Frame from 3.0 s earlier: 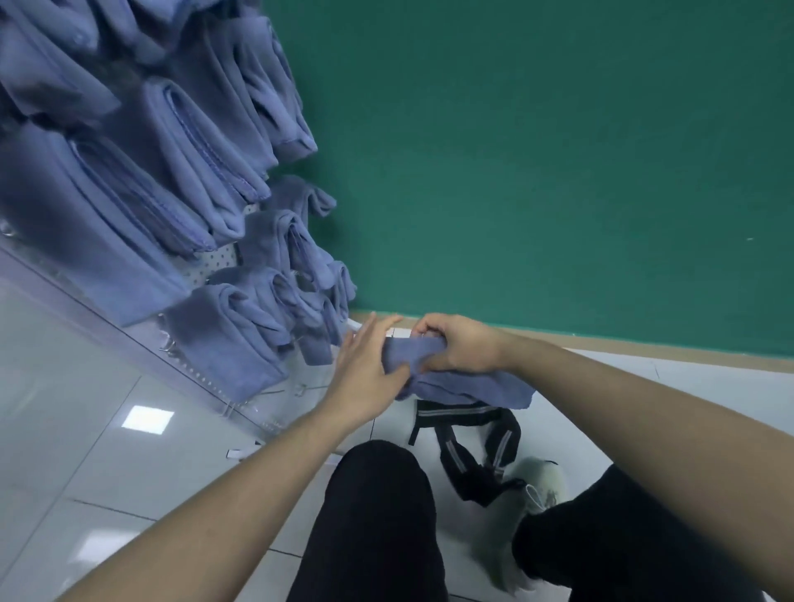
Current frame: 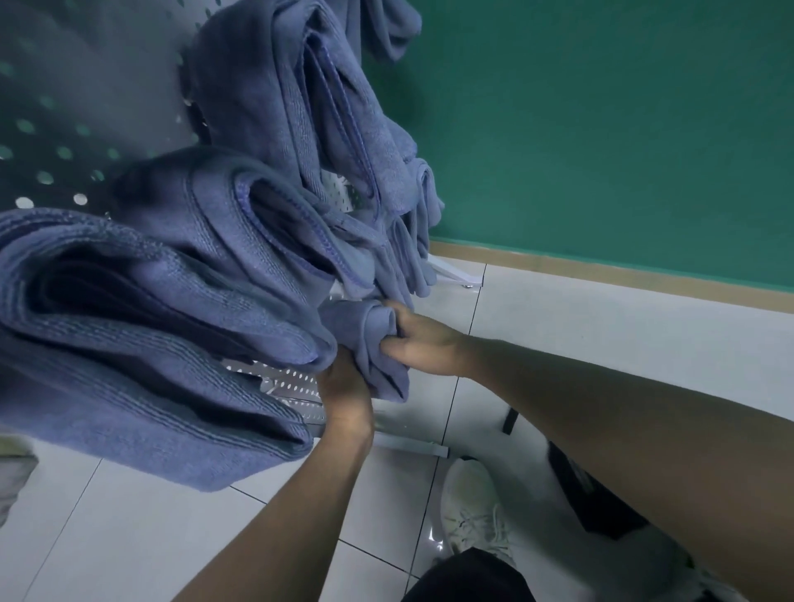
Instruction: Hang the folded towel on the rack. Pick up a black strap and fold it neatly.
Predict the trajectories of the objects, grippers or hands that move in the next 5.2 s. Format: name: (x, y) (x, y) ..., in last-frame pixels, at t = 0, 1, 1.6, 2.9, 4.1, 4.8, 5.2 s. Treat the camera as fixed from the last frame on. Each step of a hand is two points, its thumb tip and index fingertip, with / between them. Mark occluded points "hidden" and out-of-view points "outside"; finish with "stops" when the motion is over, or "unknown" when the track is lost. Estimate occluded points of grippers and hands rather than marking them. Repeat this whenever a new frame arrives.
black strap with gray stripes: (510, 420) (510, 420) (623, 395) outside (793, 336) (758, 306) (744, 309)
left hand: (341, 345)/(350, 338) (584, 369)/(571, 357) (586, 405)/(580, 394) (725, 334)/(707, 351) (725, 258)/(749, 255) (684, 233)/(698, 236) (681, 308)/(678, 291)
right hand: (380, 344)/(363, 317) (651, 389)/(634, 368) (650, 412)/(677, 393) outside/(790, 320) (776, 292)/(783, 309) (734, 289)/(724, 277) (746, 265)/(727, 252)

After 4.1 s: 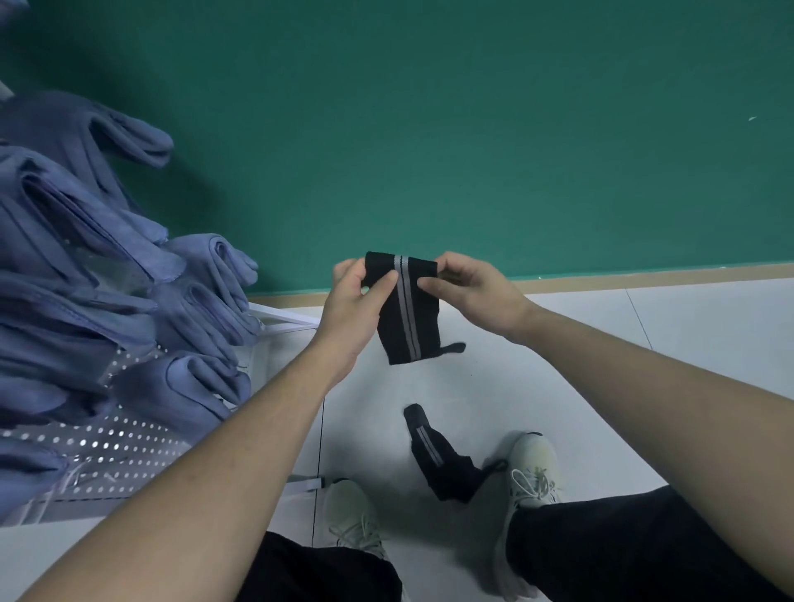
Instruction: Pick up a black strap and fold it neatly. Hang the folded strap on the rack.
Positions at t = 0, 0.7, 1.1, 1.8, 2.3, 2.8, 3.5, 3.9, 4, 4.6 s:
black strap with gray stripes: (407, 308) (399, 295) (399, 298) (279, 435) (153, 470) (123, 492) (145, 483) (149, 478) (150, 477) (118, 467)
left hand: (392, 270)/(400, 266) (371, 259)/(381, 259) (391, 306)/(392, 295) (252, 470)/(263, 448) (113, 515)/(124, 490) (79, 499)/(74, 479) (102, 500)/(94, 459) (138, 500)/(111, 460) (124, 505)/(109, 463) (227, 477)/(209, 434)
right hand: (423, 284)/(432, 293) (406, 287)/(407, 281) (409, 272)/(403, 265) (296, 411)/(291, 391) (181, 419)/(168, 398) (155, 430)/(146, 435) (140, 458)/(124, 447) (135, 499)/(134, 448) (135, 509)/(132, 455) (288, 426)/(271, 394)

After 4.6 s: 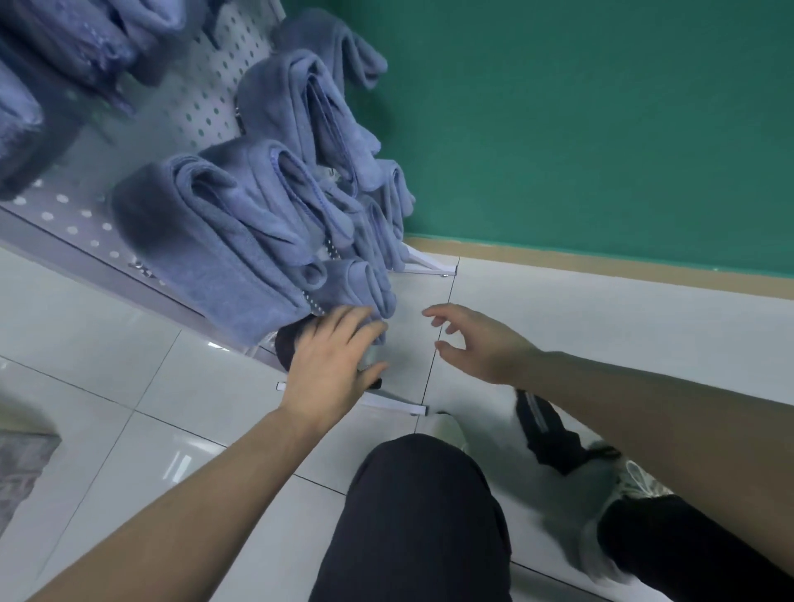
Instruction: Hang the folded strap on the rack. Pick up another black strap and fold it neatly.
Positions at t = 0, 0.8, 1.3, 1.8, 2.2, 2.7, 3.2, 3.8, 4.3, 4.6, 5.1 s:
black strap with gray stripes: (552, 441) (552, 441) (546, 428) (561, 318) (603, 263) (608, 278) (584, 273) (571, 264) (571, 249) (543, 280) (478, 334)
left hand: (382, 368)/(377, 328) (521, 373)/(515, 362) (527, 401)/(520, 396) (556, 313)/(549, 322) (562, 296)/(562, 291) (550, 296)/(566, 282) (516, 271)/(530, 256) (534, 250)/(549, 233) (548, 243)/(529, 249) (519, 248)/(526, 249) (460, 315)/(474, 315)
right hand: (437, 342)/(424, 311) (553, 393)/(555, 380) (545, 418)/(550, 419) (574, 305)/(565, 302) (637, 242)/(619, 233) (659, 226)/(647, 204) (646, 282)/(611, 267) (588, 274)/(587, 249) (575, 247)/(563, 252) (556, 257)/(531, 265) (508, 338)/(492, 299)

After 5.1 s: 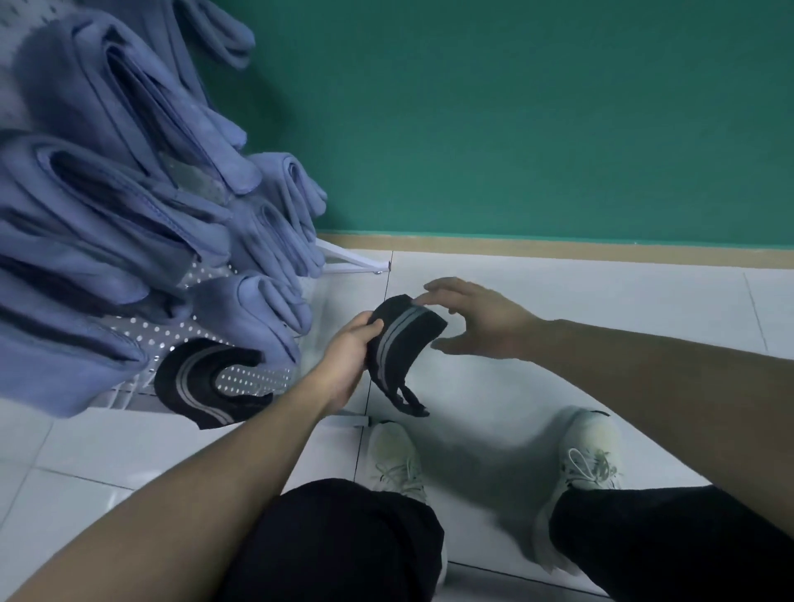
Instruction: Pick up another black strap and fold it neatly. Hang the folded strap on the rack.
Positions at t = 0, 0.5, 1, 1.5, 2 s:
black strap with gray stripes: (399, 344) (360, 381) (313, 388) (288, 390) (304, 389)
left hand: (381, 323)/(396, 321) (340, 372)/(350, 366) (288, 398)/(287, 392) unknown
right hand: (435, 343)/(415, 301) (390, 380)/(377, 358) (331, 368)/(315, 358) (311, 375)/(307, 378) (339, 383)/(318, 361)

